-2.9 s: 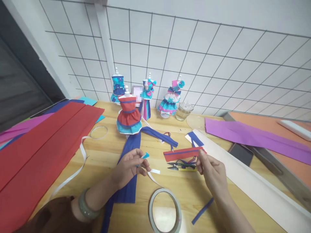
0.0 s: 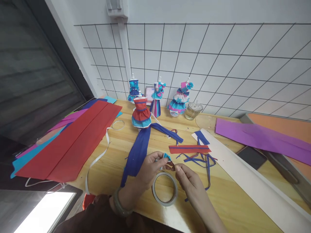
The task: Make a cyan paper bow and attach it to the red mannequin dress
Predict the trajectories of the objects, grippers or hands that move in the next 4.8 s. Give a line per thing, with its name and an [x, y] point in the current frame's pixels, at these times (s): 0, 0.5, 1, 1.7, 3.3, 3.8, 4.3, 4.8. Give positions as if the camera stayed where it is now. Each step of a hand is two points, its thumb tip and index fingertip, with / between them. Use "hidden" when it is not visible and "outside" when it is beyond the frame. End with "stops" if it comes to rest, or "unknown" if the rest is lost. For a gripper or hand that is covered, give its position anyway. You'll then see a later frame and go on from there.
cyan paper bow: [166, 157] [170, 159] [176, 169] [178, 170] [177, 167] [175, 160] [174, 161] [182, 168]
black and yellow thread snips: [174, 166] [179, 168] [183, 176] [184, 173] [196, 165] [187, 171] hidden hidden
left hand: [169, 159]/[168, 160] [173, 161]/[171, 163] [180, 173]/[177, 175] [182, 174]/[178, 176] [177, 167]/[172, 160] [173, 161]/[169, 153] [174, 162]/[170, 156] [182, 170]/[176, 158]
right hand: [176, 166]/[170, 173] [181, 171]/[176, 177] [184, 174]/[174, 178] [186, 173]/[177, 180] [196, 167]/[189, 165] [189, 173]/[187, 171] [184, 167]/[185, 156] [188, 168]/[190, 157]

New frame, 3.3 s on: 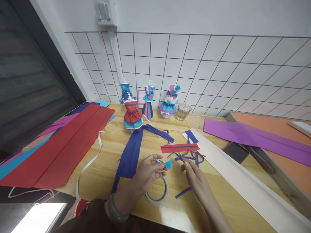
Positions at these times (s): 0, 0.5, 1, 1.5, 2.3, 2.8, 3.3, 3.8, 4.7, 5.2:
cyan paper bow: [166, 165] [163, 158] [163, 159] [170, 165] [171, 170] [166, 161] [154, 149] [144, 136] [152, 129] [167, 132]
black and yellow thread snips: [183, 161] [179, 170] hidden hidden hidden hidden hidden hidden hidden [181, 175]
mini mannequin in red dress: [132, 115] [132, 115] [132, 115] [132, 115] [132, 115] [132, 115] [132, 115] [132, 115] [130, 114] [116, 98]
left hand: [165, 165]/[162, 158] [162, 159]/[158, 152] [163, 159]/[159, 154] [169, 166]/[165, 157] [167, 171]/[168, 165] [167, 168]/[162, 155] [153, 151]/[151, 141] [142, 138]/[140, 129] [126, 93]/[127, 94] [108, 73]/[110, 72]
right hand: [183, 163]/[179, 162] [179, 171]/[178, 169] [171, 163]/[173, 154] [175, 164]/[178, 154] [173, 169]/[175, 157] [168, 159]/[173, 148] [155, 149]/[160, 140] [145, 135]/[147, 133] [153, 127]/[154, 126] [168, 131]/[170, 129]

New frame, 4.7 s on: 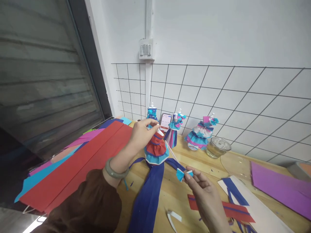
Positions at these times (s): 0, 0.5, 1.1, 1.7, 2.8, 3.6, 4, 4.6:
cyan paper bow: [184, 174] [207, 187] [225, 215] [219, 218] [219, 224] [219, 226] [221, 228] [221, 229]
mini mannequin in red dress: [156, 146] [146, 128] [179, 172] [186, 179] [188, 181] [190, 181] [189, 182] [180, 178]
left hand: [159, 126]/[159, 126] [146, 107]/[147, 105] [188, 141]/[190, 137] [197, 156]/[199, 152] [204, 168]/[203, 153] [196, 172]/[208, 155] [207, 167]/[204, 157] [201, 158]/[203, 153]
right hand: [186, 174]/[185, 169] [212, 189]/[210, 181] [230, 217]/[226, 206] [225, 224]/[220, 214] [227, 229]/[219, 219] [227, 232]/[218, 219] outside/[220, 221] [226, 232]/[220, 216]

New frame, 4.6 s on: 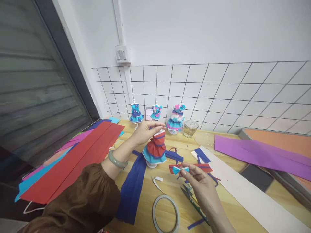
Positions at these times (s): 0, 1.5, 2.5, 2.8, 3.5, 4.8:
cyan paper bow: [180, 170] [173, 160] [174, 161] [179, 168] [176, 178] [171, 178]
mini mannequin in red dress: [156, 148] [162, 149] [164, 153] [164, 154] stops
left hand: [163, 128]/[166, 126] [166, 126]/[169, 124] [168, 129]/[172, 127] [170, 131]/[174, 125] [171, 138]/[175, 130] [166, 175]/[166, 174]
right hand: [181, 170]/[181, 165] [176, 161]/[176, 158] [177, 161]/[176, 156] [181, 168]/[182, 163] [179, 179]/[179, 173] [174, 179]/[175, 173]

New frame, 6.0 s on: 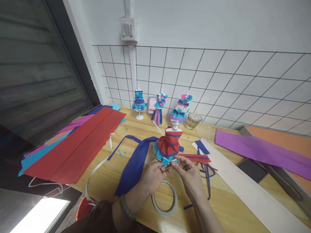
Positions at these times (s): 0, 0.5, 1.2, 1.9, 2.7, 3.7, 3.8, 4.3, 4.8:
left hand: [164, 163]/[163, 162] [162, 163]/[162, 161] [168, 160]/[167, 154] stops
right hand: [172, 163]/[175, 158] [172, 162]/[174, 156] [173, 161]/[173, 155] [171, 161]/[174, 155] [170, 161]/[177, 150] stops

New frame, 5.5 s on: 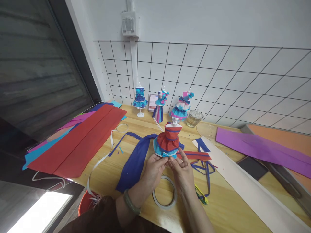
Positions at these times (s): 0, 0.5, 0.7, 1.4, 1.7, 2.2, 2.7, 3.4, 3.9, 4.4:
cyan paper bow: [169, 155] [169, 156] [169, 156] [170, 157] [166, 155] [168, 149] [168, 143] [159, 123] [147, 120] [148, 120]
mini mannequin in red dress: [169, 140] [169, 141] [169, 141] [170, 141] [168, 139] [171, 133] [171, 129] [163, 113] [150, 112] [150, 112]
left hand: [169, 157]/[168, 150] [167, 160]/[166, 150] [167, 161]/[166, 151] [170, 164]/[168, 156] [171, 163]/[168, 156] [168, 156]/[166, 154] [169, 158]/[168, 153] [159, 155]/[160, 156] [147, 145]/[154, 154] [146, 134]/[148, 136]
right hand: [172, 158]/[179, 147] [174, 158]/[179, 148] [180, 158]/[180, 152] [181, 121]/[176, 119] [178, 118]/[175, 120] [180, 108]/[178, 113] [182, 103]/[181, 108] [171, 90]/[170, 93] [156, 93]/[155, 95] [155, 94]/[154, 93]

